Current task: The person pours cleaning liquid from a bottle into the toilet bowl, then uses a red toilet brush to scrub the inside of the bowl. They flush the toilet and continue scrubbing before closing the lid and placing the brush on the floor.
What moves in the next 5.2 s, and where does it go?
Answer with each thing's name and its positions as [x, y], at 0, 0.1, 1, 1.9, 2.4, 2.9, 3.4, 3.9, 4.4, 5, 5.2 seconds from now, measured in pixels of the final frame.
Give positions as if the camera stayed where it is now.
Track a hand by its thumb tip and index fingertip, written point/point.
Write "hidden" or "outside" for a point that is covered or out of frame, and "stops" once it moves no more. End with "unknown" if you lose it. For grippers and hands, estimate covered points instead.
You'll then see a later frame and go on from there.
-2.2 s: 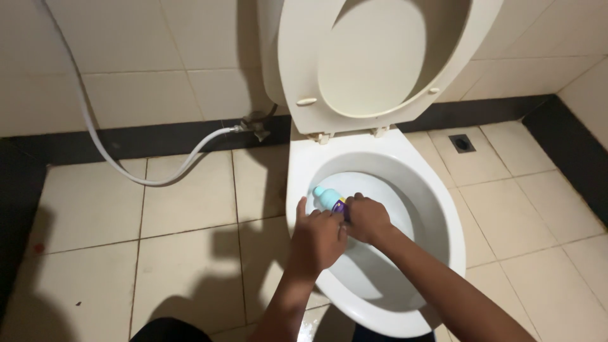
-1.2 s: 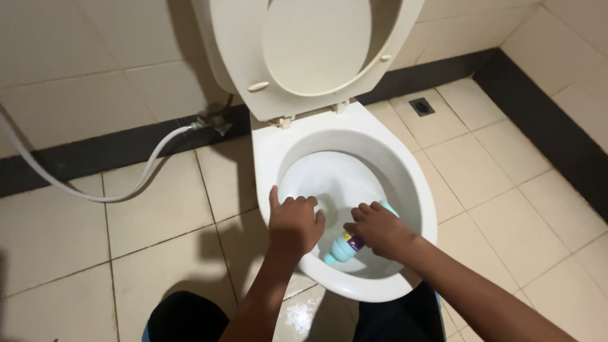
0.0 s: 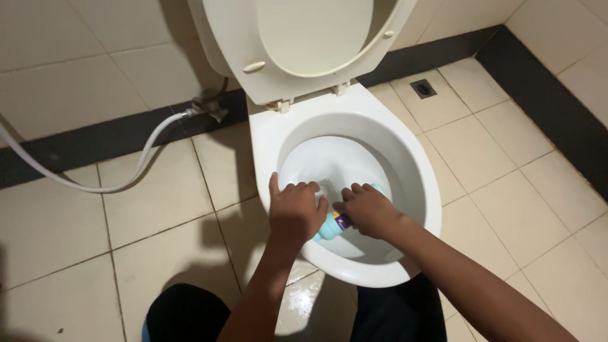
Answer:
light blue cleaner bottle with purple label: [344, 219] [334, 219] [340, 214] [319, 184] [331, 165] [340, 159] [347, 162] [367, 186] [328, 219] [321, 203] [325, 172]
left hand: [323, 198]/[315, 192] [322, 198]/[315, 194] [305, 176]/[302, 161] [308, 175]/[304, 162] [307, 175]/[304, 162] [306, 175]/[304, 163] [306, 177]/[304, 165] stops
right hand: [360, 228]/[338, 209] [347, 229]/[332, 207] [355, 218]/[339, 205] [325, 192]/[323, 178] [332, 179]/[342, 165] [340, 173]/[353, 161] [345, 175]/[359, 168] [372, 202]/[380, 199] [343, 228]/[344, 216] [331, 215]/[329, 195] [331, 186]/[336, 171]

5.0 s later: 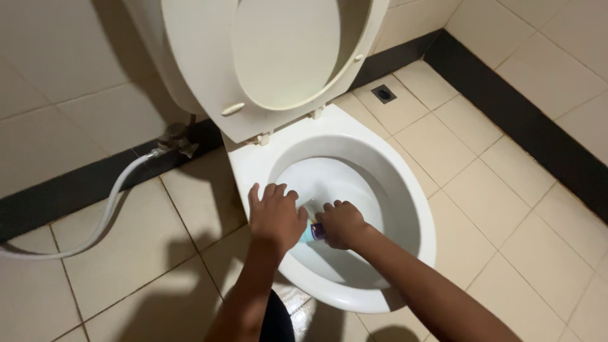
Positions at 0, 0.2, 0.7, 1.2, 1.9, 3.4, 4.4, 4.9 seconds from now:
light blue cleaner bottle with purple label: [318, 231] [316, 198] [382, 223] [323, 220] [345, 188] [365, 246] [354, 188] [315, 219]
right hand: [330, 242]/[324, 221] [325, 212]/[327, 195] [367, 231]/[368, 224] [339, 227]/[330, 215] [352, 199]/[358, 183] [380, 249]/[359, 239] [355, 201]/[366, 187] [327, 228]/[322, 210]

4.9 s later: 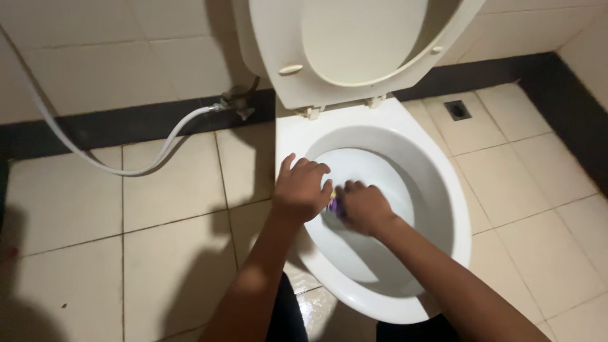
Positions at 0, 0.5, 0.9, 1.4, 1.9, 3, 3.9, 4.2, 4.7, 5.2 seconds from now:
light blue cleaner bottle with purple label: [336, 202] [388, 244] [365, 239] [392, 247] [370, 237] [380, 174] [476, 154] outside hidden hidden
left hand: [329, 182]/[327, 172] [329, 183]/[325, 177] [335, 180]/[332, 172] [328, 186]/[325, 178] [330, 180]/[328, 172] [330, 178]/[329, 170] [423, 148]/[408, 128] unknown
right hand: [345, 214]/[345, 196] [401, 244]/[378, 235] [387, 251]/[358, 226] [408, 250]/[381, 236] [388, 237]/[363, 227] [384, 186]/[395, 173] [459, 175]/[466, 141] outside unknown

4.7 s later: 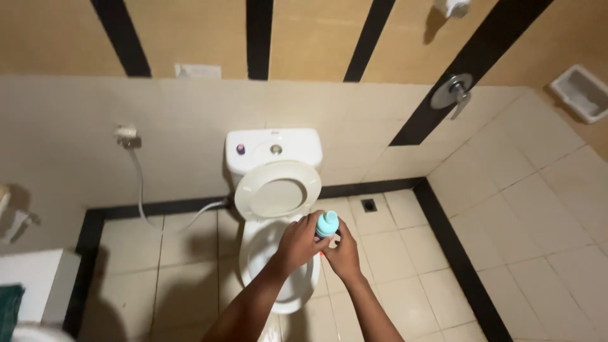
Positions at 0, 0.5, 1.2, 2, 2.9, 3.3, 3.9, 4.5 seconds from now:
light blue cleaner bottle with purple label: [326, 229] [313, 187] [257, 162] [254, 154] [265, 156] [266, 162] [269, 155] [265, 158]
purple bottle cap: [240, 149] [240, 149] [237, 150] [235, 118] hidden hidden hidden [261, 135]
left hand: [331, 239]/[322, 212] [291, 177]/[290, 159] [234, 156]/[240, 149] [233, 119]/[237, 107] [242, 124]/[256, 99] [243, 128]/[258, 107] [251, 128]/[255, 118] [252, 123]/[255, 116]
right hand: [318, 240]/[331, 215] [296, 183]/[313, 166] [234, 146]/[250, 132] [235, 140]/[247, 125] [248, 142]/[256, 126] stops

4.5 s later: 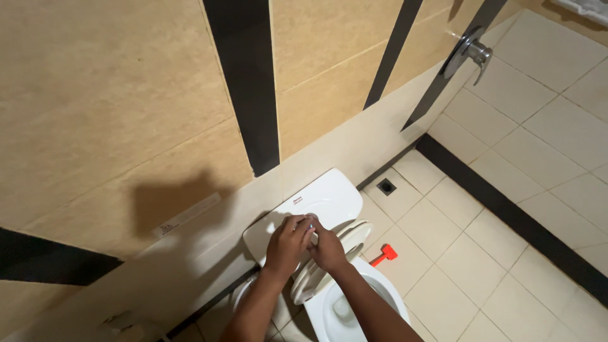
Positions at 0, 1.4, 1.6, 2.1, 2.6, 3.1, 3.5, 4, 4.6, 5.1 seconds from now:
light blue cleaner bottle with purple label: [313, 237] [284, 207] stops
purple bottle cap: [312, 226] [283, 195] stops
left hand: [312, 231]/[311, 220] [453, 285]/[441, 265] [464, 301]/[451, 279] [506, 333]/[489, 307] outside outside outside outside outside outside
right hand: [306, 242]/[307, 216] [440, 280]/[431, 259] [460, 285]/[448, 263] [507, 323]/[494, 297] outside outside outside outside outside/[582, 297] outside

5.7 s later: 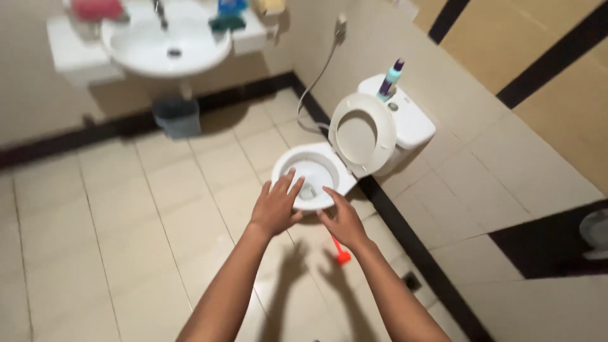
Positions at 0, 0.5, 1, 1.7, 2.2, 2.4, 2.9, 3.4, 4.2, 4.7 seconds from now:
red toilet brush: [338, 247] [338, 247] [338, 247] [338, 247] [338, 247] [338, 247] [338, 247] [338, 247] [325, 232] [319, 228]
left hand: [301, 214]/[301, 177] [343, 259]/[338, 221] [332, 228]/[326, 196] [324, 191]/[317, 161] [367, 200]/[353, 176] [368, 209]/[353, 187] [344, 227]/[334, 208] [324, 234]/[322, 222] [321, 238]/[317, 227] [316, 236]/[312, 225]
right hand: [319, 212]/[325, 187] [363, 252]/[364, 226] [351, 220]/[347, 198] [343, 180]/[341, 162] [376, 188]/[369, 172] [377, 198]/[369, 182] [359, 218]/[354, 206] [341, 224]/[333, 222] [328, 233]/[324, 229] [321, 231]/[321, 227]

